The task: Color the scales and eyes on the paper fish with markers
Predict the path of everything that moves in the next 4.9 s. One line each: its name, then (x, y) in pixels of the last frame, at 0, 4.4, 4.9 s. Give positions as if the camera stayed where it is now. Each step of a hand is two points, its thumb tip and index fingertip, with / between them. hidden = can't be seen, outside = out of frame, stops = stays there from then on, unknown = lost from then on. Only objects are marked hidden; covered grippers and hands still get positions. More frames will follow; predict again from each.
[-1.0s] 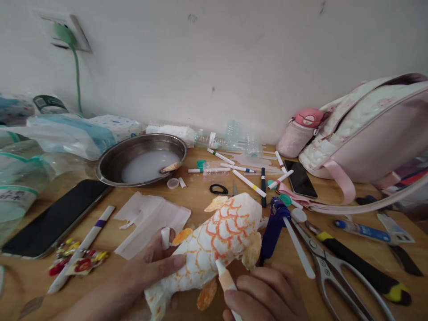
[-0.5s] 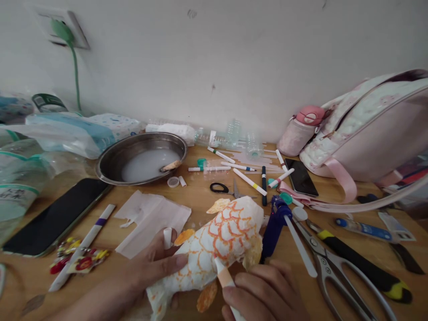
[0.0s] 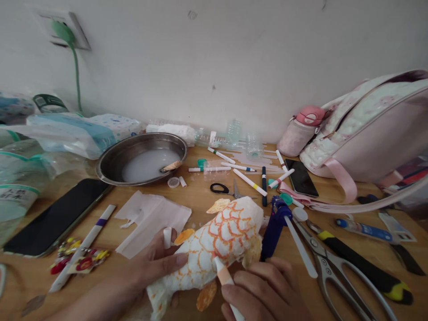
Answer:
white and orange paper fish: (212, 248) (214, 239) (211, 244)
white marker cap: (167, 237) (153, 253) (154, 284)
left hand: (195, 252)/(195, 246) (181, 265)/(169, 245) (159, 252)/(178, 241)

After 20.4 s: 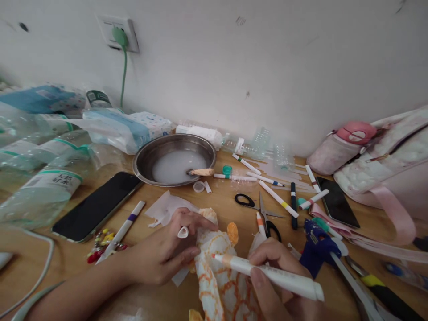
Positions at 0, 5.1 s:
white and orange paper fish: (222, 278) (217, 268)
left hand: (193, 248)/(209, 230) (184, 251)/(196, 245)

